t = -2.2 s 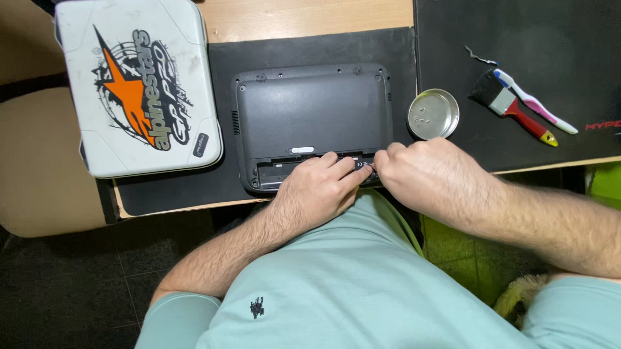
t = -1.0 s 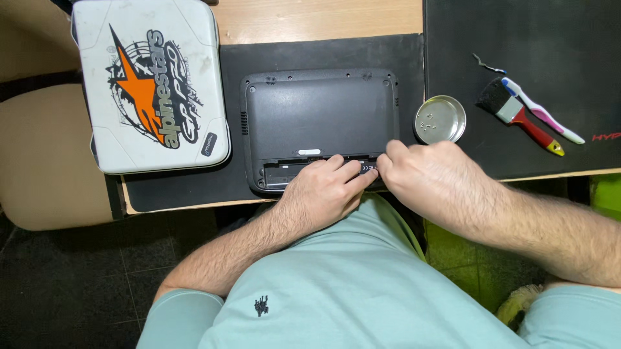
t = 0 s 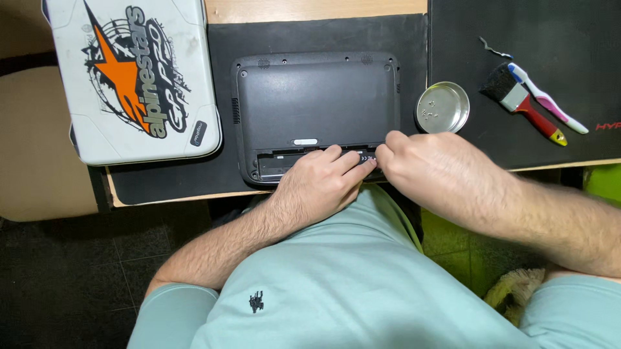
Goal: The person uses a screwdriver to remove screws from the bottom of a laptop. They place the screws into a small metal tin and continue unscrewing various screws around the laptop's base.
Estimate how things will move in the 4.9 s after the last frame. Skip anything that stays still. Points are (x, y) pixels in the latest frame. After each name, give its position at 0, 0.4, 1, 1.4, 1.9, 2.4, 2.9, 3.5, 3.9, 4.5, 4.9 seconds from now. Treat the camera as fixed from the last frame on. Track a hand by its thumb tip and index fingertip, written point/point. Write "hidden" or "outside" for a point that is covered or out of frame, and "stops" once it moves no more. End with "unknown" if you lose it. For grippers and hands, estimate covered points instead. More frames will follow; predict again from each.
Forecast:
orange-red screwdriver: hidden hidden hidden hidden hidden hidden hidden hidden (390, 168) (495, 113) (478, 112)
right hand: (408, 157)/(404, 161) (417, 159)/(410, 170) (408, 160)/(401, 168) (416, 162)/(404, 170) (425, 163)/(411, 168) (407, 162)/(398, 169) (403, 158)/(397, 161) (400, 160)/(394, 161) (398, 172)/(414, 181) (502, 105)/(491, 105) (468, 101)/(474, 105)

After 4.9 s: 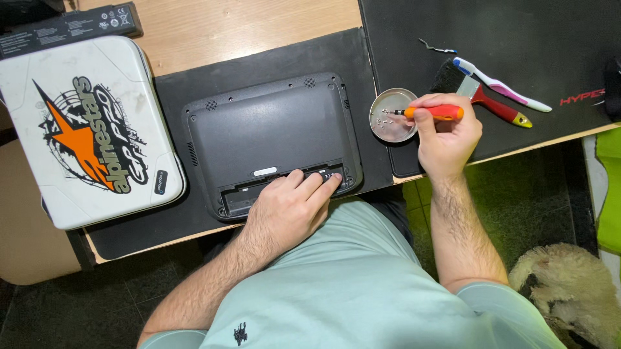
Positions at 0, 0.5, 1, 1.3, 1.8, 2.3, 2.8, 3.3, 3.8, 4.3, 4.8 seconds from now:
orange-red screwdriver: (430, 113) (420, 117) (461, 126) (423, 127) (442, 129) (406, 121) (409, 116) (412, 117) (392, 123) (285, 160) (284, 166)
left hand: (325, 198)/(334, 181) (325, 198)/(334, 181) (326, 198)/(334, 181) (326, 197)/(335, 180) (326, 196)/(333, 180) (325, 197)/(333, 181) (324, 203)/(328, 190) (246, 212)/(245, 208) (237, 207)/(240, 206) (236, 191)/(230, 187) (246, 190)/(240, 186)
right hand: (416, 104)/(425, 106) (398, 112)/(412, 113) (437, 130)/(452, 125) (377, 137)/(419, 125) (437, 121)/(436, 122) (393, 117)/(406, 113) (396, 110)/(409, 108) (405, 108)/(415, 106) (402, 117)/(400, 108) (270, 165)/(288, 147) (269, 173)/(287, 152)

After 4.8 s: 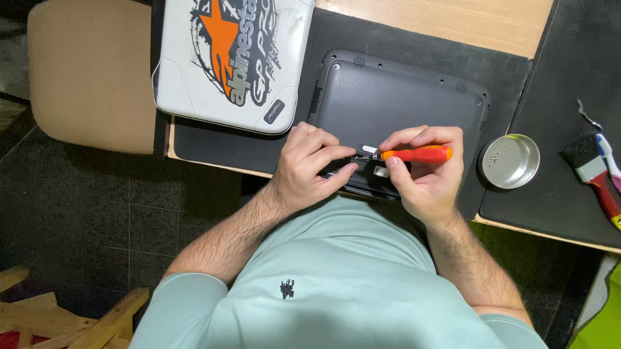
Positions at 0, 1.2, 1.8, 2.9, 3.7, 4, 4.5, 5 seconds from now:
orange-red screwdriver: (409, 155) (406, 156) (397, 160) (392, 163) (374, 167) hidden hidden hidden
left hand: (356, 159)/(354, 152) (356, 156)/(356, 156) (341, 183)/(335, 171) (358, 193)/(357, 175) (360, 195)/(356, 172) (362, 193)/(356, 172) (358, 200)/(352, 176) (360, 197)/(355, 172)
right hand: (390, 154)/(419, 144) (384, 155)/(412, 149) (376, 158)/(397, 155) (373, 160)/(390, 157) (376, 169)/(378, 161) (364, 167)/(375, 172) (388, 165)/(392, 171) (396, 163)/(397, 181)

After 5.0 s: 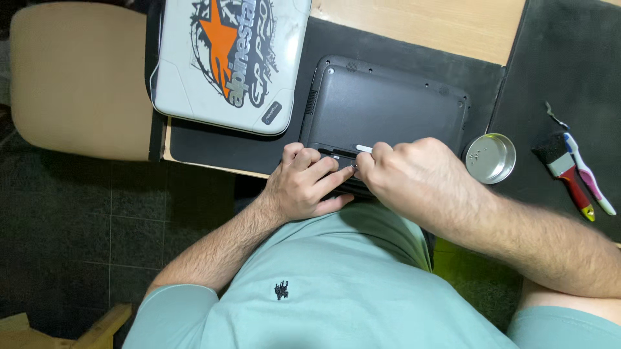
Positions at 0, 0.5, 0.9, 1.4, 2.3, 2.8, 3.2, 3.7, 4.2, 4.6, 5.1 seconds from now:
right hand: (387, 161)/(389, 178) (358, 169)/(369, 163) (354, 165)/(359, 160) (354, 165)/(360, 158) (354, 169)/(351, 162) (358, 168)/(354, 159) (360, 163)/(352, 162) (364, 165)/(372, 165) (370, 161)/(382, 164) (374, 162)/(380, 164) (375, 162)/(378, 164)

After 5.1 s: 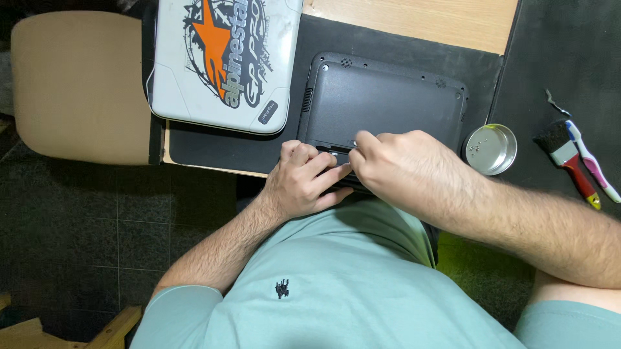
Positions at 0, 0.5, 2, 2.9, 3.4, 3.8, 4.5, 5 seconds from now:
orange-red screwdriver: hidden hidden hidden hidden hidden (417, 150) (522, 196) (522, 198)
left hand: (352, 188)/(347, 168) (353, 187)/(349, 168) (352, 185)/(345, 169) (352, 186)/(344, 171) (354, 184)/(342, 168) (350, 189)/(326, 161) (335, 178)/(320, 170) (333, 183)/(319, 171)
right hand: (373, 157)/(376, 160) (376, 157)/(374, 157) (369, 159)/(368, 161) (373, 161)/(367, 163) (373, 161)/(367, 167) (432, 157)/(418, 141) (532, 187)/(522, 191) (529, 195)/(515, 191)

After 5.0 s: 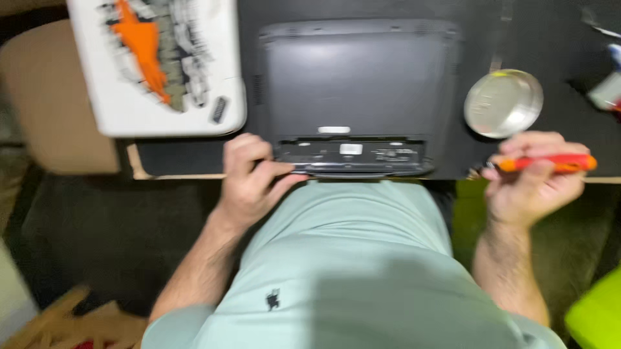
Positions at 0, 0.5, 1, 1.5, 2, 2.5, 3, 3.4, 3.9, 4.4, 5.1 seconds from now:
orange-red screwdriver: (539, 164) (568, 121) (556, 115) (566, 118) (485, 166) (443, 161) (440, 161) (436, 166) (426, 177) (432, 171) (429, 171)
left hand: (305, 176)/(287, 165) (316, 170)/(304, 168) (328, 179)/(303, 166) (364, 187)/(350, 169) (358, 187)/(346, 171) (381, 170)/(378, 157) (376, 163)/(374, 163) (376, 163)/(371, 163) (373, 161)/(369, 162) (377, 170)/(366, 158) (370, 182)/(354, 181)
right hand: (545, 163)/(533, 153) (563, 112)/(585, 109) (546, 102)/(569, 103) (560, 105)/(583, 109) (471, 164)/(492, 158) (425, 158)/(453, 149) (424, 158)/(450, 151) (413, 163)/(441, 159) (399, 173)/(426, 172) (410, 169)/(438, 165) (404, 171)/(429, 159)

